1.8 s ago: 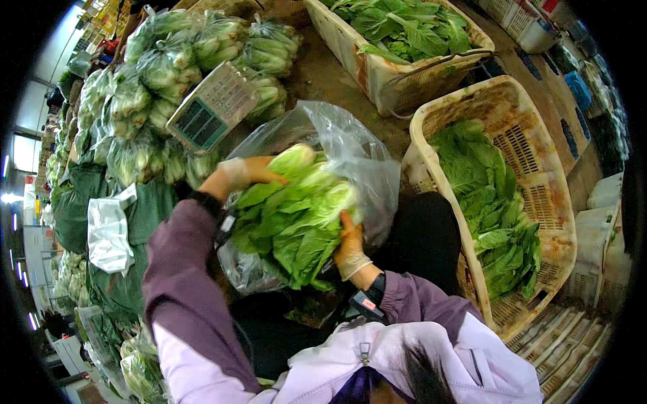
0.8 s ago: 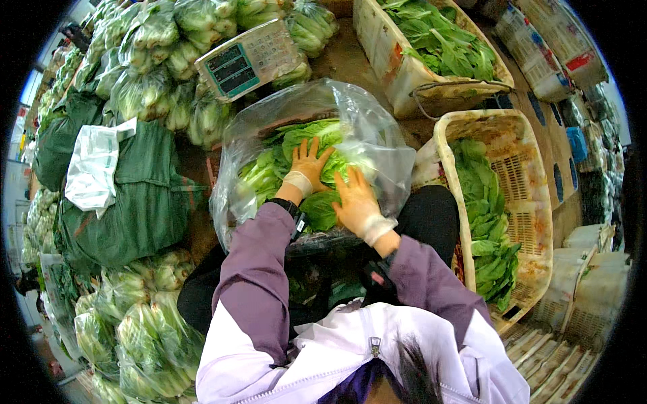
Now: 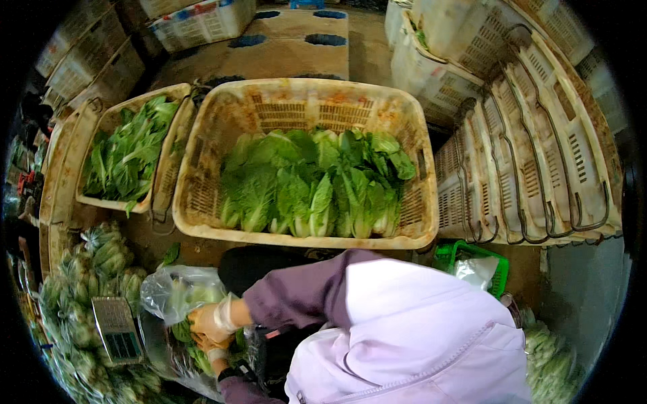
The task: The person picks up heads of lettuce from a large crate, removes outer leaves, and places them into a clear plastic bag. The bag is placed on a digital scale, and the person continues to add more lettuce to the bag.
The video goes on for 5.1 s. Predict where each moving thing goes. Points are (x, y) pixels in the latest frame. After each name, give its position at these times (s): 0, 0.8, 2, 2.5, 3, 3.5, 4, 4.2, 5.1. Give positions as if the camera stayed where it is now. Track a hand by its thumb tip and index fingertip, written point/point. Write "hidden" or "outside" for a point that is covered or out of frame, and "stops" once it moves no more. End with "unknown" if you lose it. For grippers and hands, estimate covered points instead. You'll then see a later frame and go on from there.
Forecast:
bunch of large lettuce heads: (349, 151) (348, 149) (263, 365) (286, 376) (288, 375) (278, 353) (263, 349) (272, 351) (276, 340)
broad lettuce leaf: hidden hidden hidden (215, 387) (202, 365) (193, 370) hidden hidden hidden
left hand: (232, 337)/(203, 319) (334, 137)/(323, 137) (227, 372)/(232, 326) (225, 385)/(234, 343) (228, 387)/(251, 330) (214, 344)/(240, 314) (211, 340)/(237, 306) (231, 339)/(224, 311) (241, 360)/(251, 345)
right hand: (214, 335)/(204, 326) (375, 146)/(386, 148) (270, 333)/(226, 292) (222, 353)/(194, 355) (226, 360)/(228, 339) (193, 330)/(190, 325) (203, 305)/(183, 319) (227, 323)/(220, 337) (342, 183)/(333, 180)

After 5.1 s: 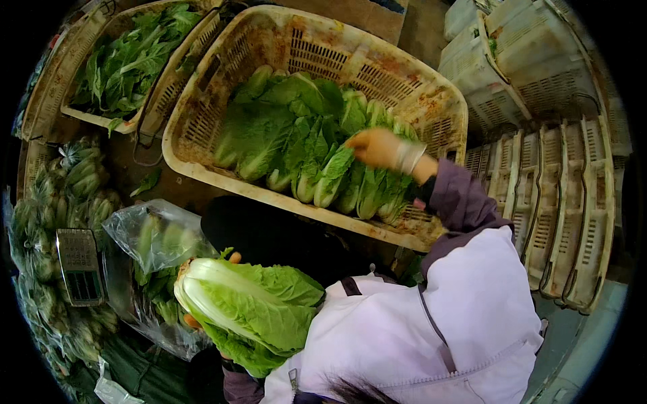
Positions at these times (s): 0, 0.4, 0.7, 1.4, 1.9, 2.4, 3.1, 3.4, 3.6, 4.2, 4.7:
bunch of large lettuce heads: (248, 308) (239, 319) (246, 318) (253, 316) (263, 303) (262, 303) (221, 345) (244, 358) (246, 359) (249, 344) (246, 333)
small bunch of lettuce heads: (332, 177) (330, 168) (323, 174) (323, 166) (337, 150) (332, 152) (235, 350) (250, 403) outside (280, 332) (283, 288)
left hand: (208, 324)/(219, 307) (213, 350)/(223, 331) (219, 352)/(230, 332) (228, 356)/(236, 332) (225, 355)/(233, 327) (222, 359)/(230, 327) (174, 384)/(169, 324) (202, 384)/(204, 340) (201, 381)/(205, 341) (198, 358)/(212, 315) (195, 339)/(207, 285)
right hand: (360, 155)/(349, 148) (329, 193)/(308, 195) (316, 199)/(298, 195) (323, 197)/(300, 194) (327, 193)/(295, 187) (330, 186)/(309, 186) (311, 319)/(198, 270) (277, 395)/(214, 361) (278, 397)/(223, 366) (278, 316)/(246, 298) (252, 254)/(203, 264)

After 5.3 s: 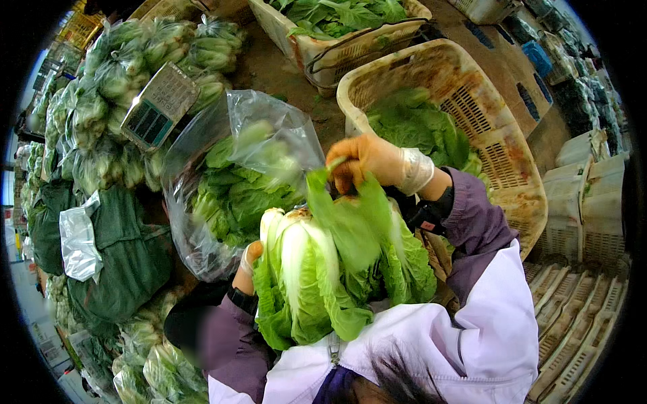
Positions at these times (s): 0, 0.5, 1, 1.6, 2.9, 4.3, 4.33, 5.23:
clear plastic bag: (241, 180) (241, 180) (241, 180) (241, 180) (240, 188) (211, 195) (204, 194) (133, 240)
bunch of large lettuce heads: (301, 275) (307, 269) (263, 292) (240, 219) (228, 215) (220, 216) (220, 216) (230, 222)
small bunch of lettuce heads: (389, 252) (379, 243) (276, 241) (213, 184) (204, 189) (200, 194) (200, 193) hidden
green lettuce leaf: (352, 217) (453, 237) hidden hidden hidden hidden hidden hidden
left hand: (252, 243)/(294, 229) (267, 236)/(300, 232) (191, 297)/(224, 236) (212, 248)/(220, 223) (195, 241)/(168, 240) (113, 218)/(132, 197) (104, 218)/(122, 193) (71, 304)/(84, 257)
right hand: (336, 171)/(332, 171) (420, 209)/(416, 195) (299, 220)/(300, 191) (196, 197)/(208, 188) (233, 235)/(206, 216) (202, 220)/(194, 202) (202, 219)/(195, 202) (254, 249)/(225, 251)

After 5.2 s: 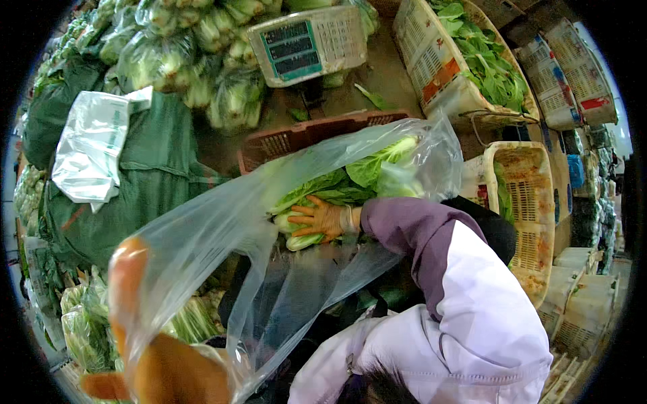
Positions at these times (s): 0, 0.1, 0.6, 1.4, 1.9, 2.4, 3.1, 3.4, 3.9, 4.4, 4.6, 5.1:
clear plastic bag: (313, 212) (303, 217) (329, 197) (354, 180) (412, 188) (396, 209) (379, 198) (371, 187) (381, 199) (446, 209) (478, 184) (462, 203)
bunch of lettuce heads: (386, 170) (386, 170) (386, 170) (386, 170) (449, 193) (436, 207) (432, 205) (436, 199) (428, 200) (419, 185) stops
bunch of large lettuce heads: (308, 207) (307, 202) (315, 179) (315, 179) (366, 210) (347, 209) (332, 197) (329, 190) (319, 182) (309, 170) stops
left hand: (81, 297)/(184, 208) (85, 259)/(192, 169) (115, 234)/(174, 164) (174, 215)/(219, 226) unknown
right hand: (323, 245)/(292, 237) (323, 242)/(292, 231) (356, 176)/(351, 143) (464, 155)/(467, 151) (594, 81)/(594, 86) (572, 158)/(562, 135) (528, 191)/(520, 170) (571, 112)/(565, 99) (565, 133)/(555, 117) (577, 200)/(569, 158) (575, 217)/(571, 197) (544, 171)/(546, 153)

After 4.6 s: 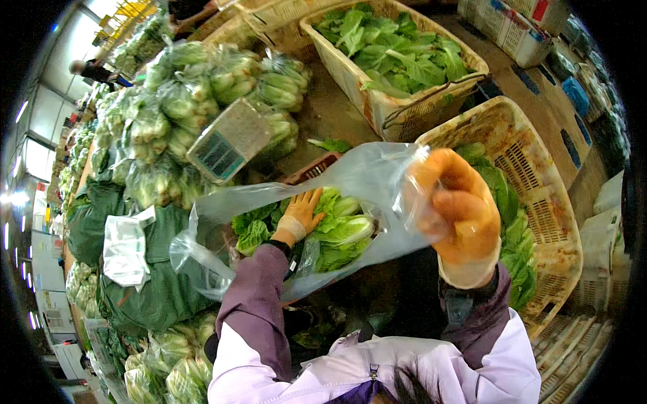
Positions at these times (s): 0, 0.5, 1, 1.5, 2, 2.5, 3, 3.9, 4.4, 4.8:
clear plastic bag: (308, 222) (352, 237) (291, 241) (305, 220) stops
bunch of leafy lettuce heads: hidden (492, 277) (492, 277) (492, 277) (492, 277) (480, 284) (479, 285) (497, 276) (502, 268) (507, 267)
left hand: (322, 212)/(318, 189) (286, 200)/(276, 195) (222, 251)/(215, 239) (213, 336)/(214, 306) (511, 256)/(497, 245) (473, 272)/(458, 260) (473, 276)/(451, 268) (494, 261)/(473, 269) (501, 247)/(479, 248) (503, 245)/(494, 254)
right hand: (443, 203)/(423, 178) (386, 164)/(374, 142) (398, 155)/(405, 147) (425, 300)/(425, 266) (479, 312)/(476, 316) (475, 313)/(468, 320) (470, 317)/(470, 319) (508, 298)/(495, 301) (519, 290)/(497, 285) (526, 290)/(505, 286)

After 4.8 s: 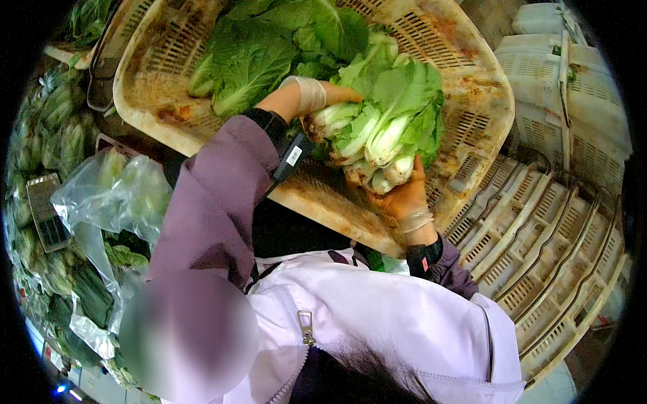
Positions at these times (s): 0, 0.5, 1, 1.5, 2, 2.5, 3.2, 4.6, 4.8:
bunch of leafy lettuce heads: (382, 123) (381, 114) (371, 130) (387, 8) (313, 53) (325, 51) (318, 47) (123, 251) (143, 252)
left hand: (358, 97)/(352, 111) (351, 72)/(342, 78) (295, 113)/(307, 101) outside/(300, 5) (265, 63)/(248, 80) (309, 80)/(276, 67) (332, 86)/(332, 73) (126, 286)/(121, 260) (140, 279)/(135, 255)
right hand: (421, 154)/(386, 150) (454, 167)/(406, 143) (452, 194)/(398, 165) (469, 75)/(415, 50) (343, 75)/(337, 78) (339, 74)/(337, 75) (346, 84)/(336, 83) (182, 290)/(160, 254) (181, 296)/(173, 270)

